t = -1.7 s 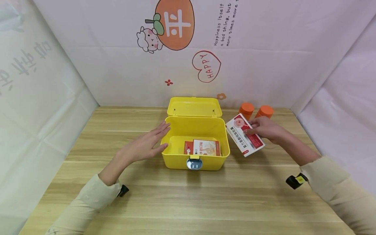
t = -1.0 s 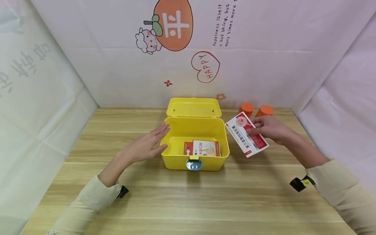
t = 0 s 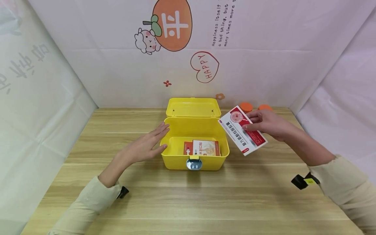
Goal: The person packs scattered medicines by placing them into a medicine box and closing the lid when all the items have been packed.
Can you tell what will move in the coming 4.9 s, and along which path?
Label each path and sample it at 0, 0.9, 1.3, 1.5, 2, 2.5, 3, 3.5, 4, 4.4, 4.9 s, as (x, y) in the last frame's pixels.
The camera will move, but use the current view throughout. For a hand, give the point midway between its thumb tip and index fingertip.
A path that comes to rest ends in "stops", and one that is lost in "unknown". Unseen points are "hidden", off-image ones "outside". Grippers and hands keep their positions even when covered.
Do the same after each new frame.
red and white medicine carton: (243, 131) (228, 131) (220, 133) (218, 133) (211, 132) (205, 134) (203, 138) (203, 141) (205, 145) stops
right hand: (245, 125) (230, 124) (223, 126) (221, 127) (215, 126) (209, 128) (205, 132) (204, 137) (204, 141) stops

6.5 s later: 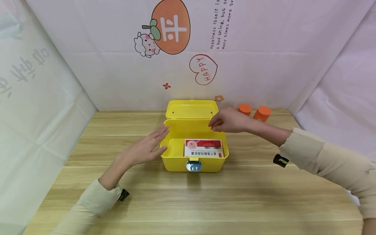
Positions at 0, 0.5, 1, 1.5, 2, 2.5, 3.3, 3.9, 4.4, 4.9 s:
orange pill bottle: (244, 111) (244, 111) (244, 111) (244, 111) (241, 114) (236, 114) (235, 114) (236, 110) (240, 110) (245, 110)
right hand: (215, 129) (228, 123) (241, 113) (253, 108) (247, 108) (245, 110) (244, 111) (246, 108) (248, 106) (250, 105)

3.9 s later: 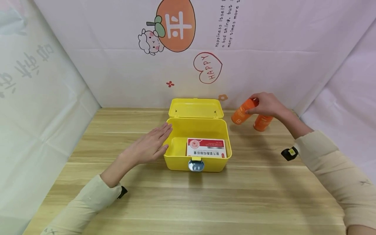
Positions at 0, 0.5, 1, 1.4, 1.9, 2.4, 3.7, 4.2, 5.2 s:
orange pill bottle: (244, 112) (247, 111) (250, 111) (248, 110) (243, 112) (233, 114) (209, 122) (199, 127) (187, 132)
right hand: (251, 108) (253, 106) (255, 105) (255, 105) (252, 106) (243, 106) (219, 114) (207, 119) (192, 126)

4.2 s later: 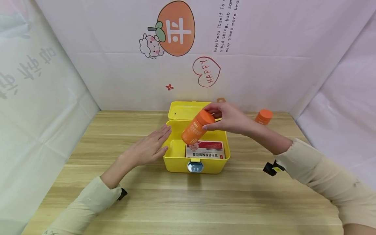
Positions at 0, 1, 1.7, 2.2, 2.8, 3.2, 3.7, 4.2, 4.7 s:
orange pill bottle: (197, 128) (186, 133) (178, 139) (177, 142) (175, 146) (175, 148) stops
right hand: (206, 121) (191, 127) (181, 135) (177, 139) (176, 145) (176, 148) (176, 152) (179, 143) (195, 137)

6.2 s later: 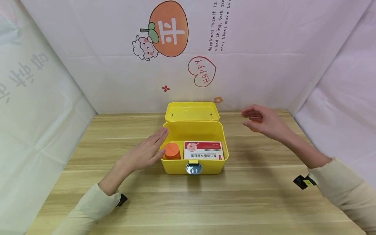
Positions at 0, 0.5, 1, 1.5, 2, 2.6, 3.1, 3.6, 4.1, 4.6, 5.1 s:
orange pill bottle: (257, 119) (257, 119) (257, 119) (259, 120) (259, 119) (258, 118) (255, 117) (249, 117) (244, 116) (237, 116) (231, 116)
right hand: (246, 119) (257, 112) (265, 110) (265, 111) (265, 113) (263, 112) (260, 111) (256, 111) (251, 111) (244, 112) (237, 112)

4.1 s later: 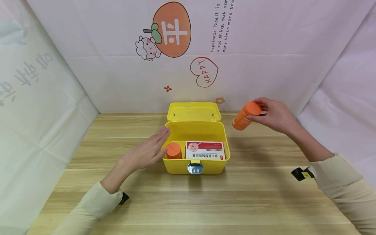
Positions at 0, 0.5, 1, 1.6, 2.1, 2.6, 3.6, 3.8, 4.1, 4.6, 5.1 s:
orange pill bottle: (246, 116) (239, 116) (233, 115) (219, 119) (207, 122) (194, 125) (180, 128) (180, 129) (178, 130) (176, 133) (174, 134)
right hand: (253, 111) (246, 112) (239, 112) (225, 115) (213, 117) (199, 121) (183, 124) (182, 125) (180, 127) (178, 132) (176, 133)

